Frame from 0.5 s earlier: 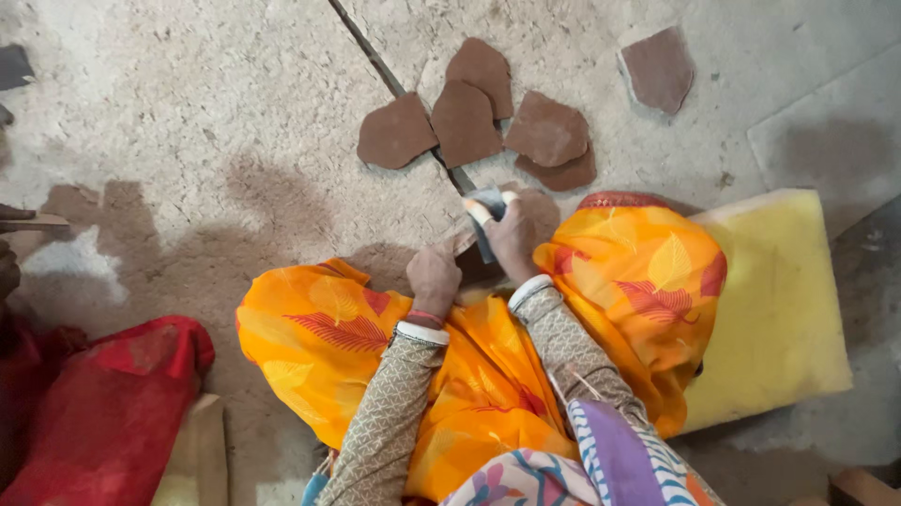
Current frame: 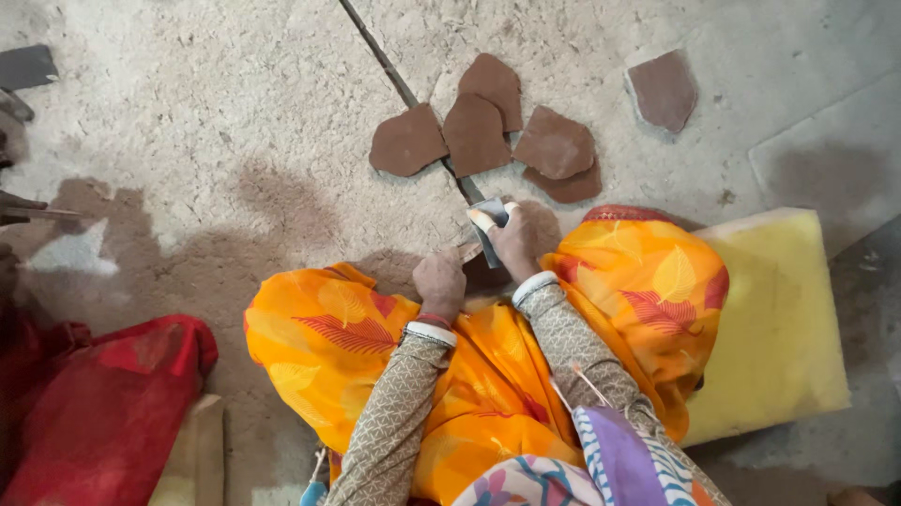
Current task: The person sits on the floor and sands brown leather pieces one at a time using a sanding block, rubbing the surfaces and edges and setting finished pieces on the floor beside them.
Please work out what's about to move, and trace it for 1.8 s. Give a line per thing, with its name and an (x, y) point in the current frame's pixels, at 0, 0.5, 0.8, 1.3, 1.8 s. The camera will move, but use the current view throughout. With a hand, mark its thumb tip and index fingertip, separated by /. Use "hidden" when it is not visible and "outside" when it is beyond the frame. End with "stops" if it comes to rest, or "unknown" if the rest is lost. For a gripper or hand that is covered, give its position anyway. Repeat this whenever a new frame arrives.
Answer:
grey sanding block: (490, 224) (490, 243) (498, 227) (496, 232) (503, 238)
right hand: (467, 223)/(492, 218) (473, 230)/(502, 227) (478, 223)/(505, 221) stops

